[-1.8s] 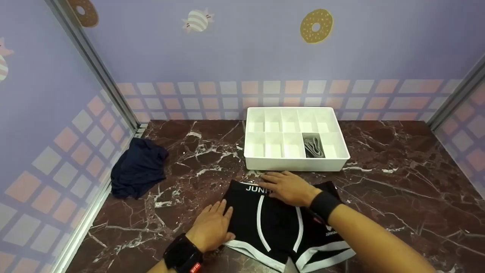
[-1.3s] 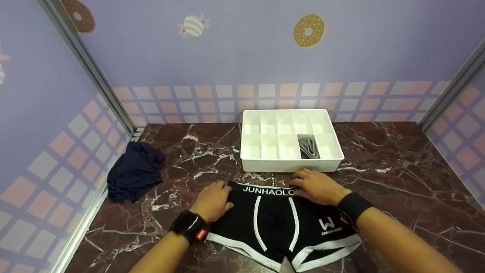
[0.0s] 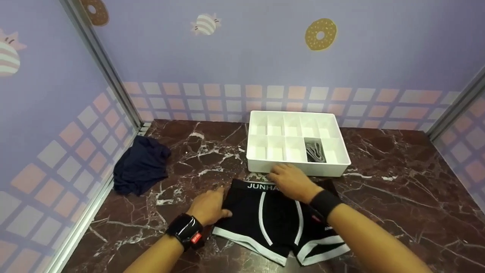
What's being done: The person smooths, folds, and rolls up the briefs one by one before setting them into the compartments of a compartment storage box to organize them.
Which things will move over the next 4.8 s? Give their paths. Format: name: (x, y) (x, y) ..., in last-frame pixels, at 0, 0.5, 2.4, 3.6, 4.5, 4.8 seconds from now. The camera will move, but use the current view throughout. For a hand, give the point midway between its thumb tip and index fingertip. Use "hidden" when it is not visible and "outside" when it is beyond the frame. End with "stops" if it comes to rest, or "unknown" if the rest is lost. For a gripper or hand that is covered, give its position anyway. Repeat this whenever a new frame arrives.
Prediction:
black briefs with white trim: (281, 217) (280, 219) (314, 207) (319, 216) (300, 222) (292, 217)
left hand: (225, 200) (219, 218) (353, 222) (297, 237) unknown
right hand: (269, 176) (229, 181) (333, 171) (315, 186) (314, 212) (308, 225)

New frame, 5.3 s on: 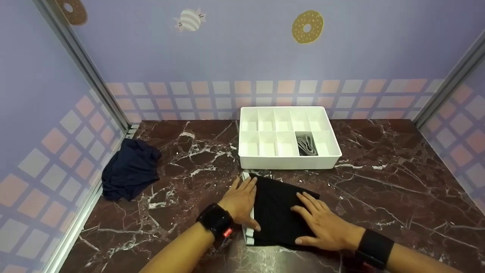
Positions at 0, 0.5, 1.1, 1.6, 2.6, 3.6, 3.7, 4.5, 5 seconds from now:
black briefs with white trim: (280, 212) (280, 214) (281, 214) (282, 214) (281, 219) (283, 218) (284, 216) (285, 199) (284, 199)
left hand: (256, 203) (259, 217) (258, 220) (255, 236) (251, 244) (258, 204) (259, 195) (264, 179) (262, 181)
right hand: (292, 220) (302, 212) (300, 222) (303, 239) (309, 249) (309, 219) (310, 213) (306, 185) (304, 181)

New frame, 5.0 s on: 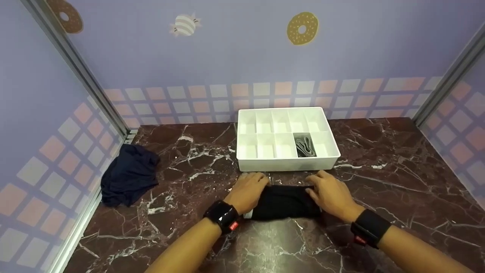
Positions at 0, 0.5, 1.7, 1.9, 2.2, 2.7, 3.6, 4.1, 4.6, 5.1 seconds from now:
left hand: (261, 183) (263, 201) (274, 231) (273, 228) (276, 223) (281, 214) (277, 209) (273, 213) (275, 208) (275, 209)
right hand: (303, 182) (303, 198) (286, 214) (287, 236) (286, 232) (286, 216) (283, 212) (282, 209) (285, 210) (289, 212)

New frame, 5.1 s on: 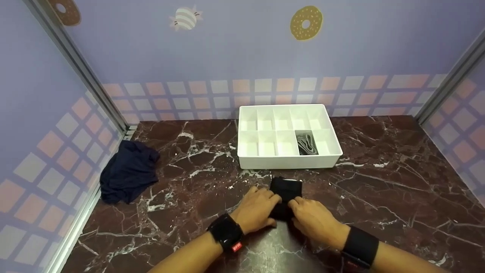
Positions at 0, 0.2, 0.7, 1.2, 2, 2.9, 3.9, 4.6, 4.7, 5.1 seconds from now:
black briefs with white trim: (285, 197) (285, 200) (281, 205) (283, 206) (280, 205) (283, 207) (282, 202) (279, 143) (281, 135) (282, 136)
left hand: (276, 208) (275, 209) (273, 204) (270, 205) (273, 203) (274, 198) (273, 198) (261, 169) (263, 173) (265, 181)
right hand: (291, 210) (290, 208) (287, 198) (286, 195) (277, 201) (278, 196) (275, 199) (278, 142) (281, 133) (284, 137)

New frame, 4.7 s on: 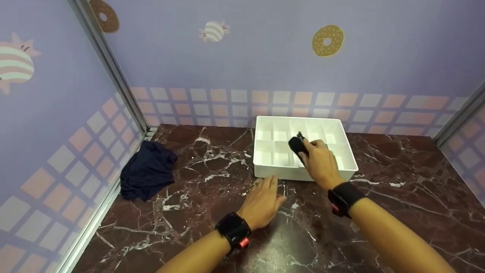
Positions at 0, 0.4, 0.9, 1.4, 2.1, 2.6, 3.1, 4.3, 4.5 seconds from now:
black briefs with white trim: (298, 146) (298, 148) (298, 153) (302, 156) stops
navy blue briefs: (148, 170) (148, 170) (148, 170) (148, 170) (168, 176) (229, 193) (235, 200) (277, 216) (279, 216)
left hand: (278, 182) (279, 190) (266, 185) (187, 158) (201, 174) (232, 221) (223, 230) (250, 198) (263, 205)
right hand: (298, 144) (300, 148) (298, 153) (298, 168) (288, 184) (248, 193) (267, 200) (310, 224) (300, 222)

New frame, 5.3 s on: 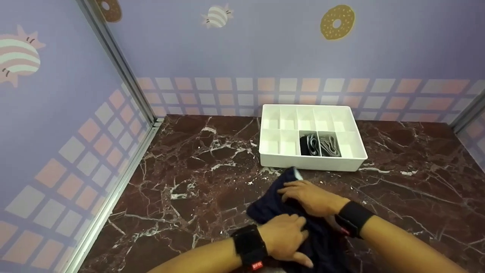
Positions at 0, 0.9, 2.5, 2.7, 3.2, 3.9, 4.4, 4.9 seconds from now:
navy blue briefs: (307, 221) (304, 226) (298, 213) (297, 215) (297, 216) (300, 213) stops
left hand: (303, 245) (272, 199) (253, 192) (256, 180) (248, 177) (250, 172) (266, 243) (268, 238)
right hand: (288, 198) (331, 211) (357, 223) (345, 184) (340, 191) (342, 176) (344, 239) (356, 257)

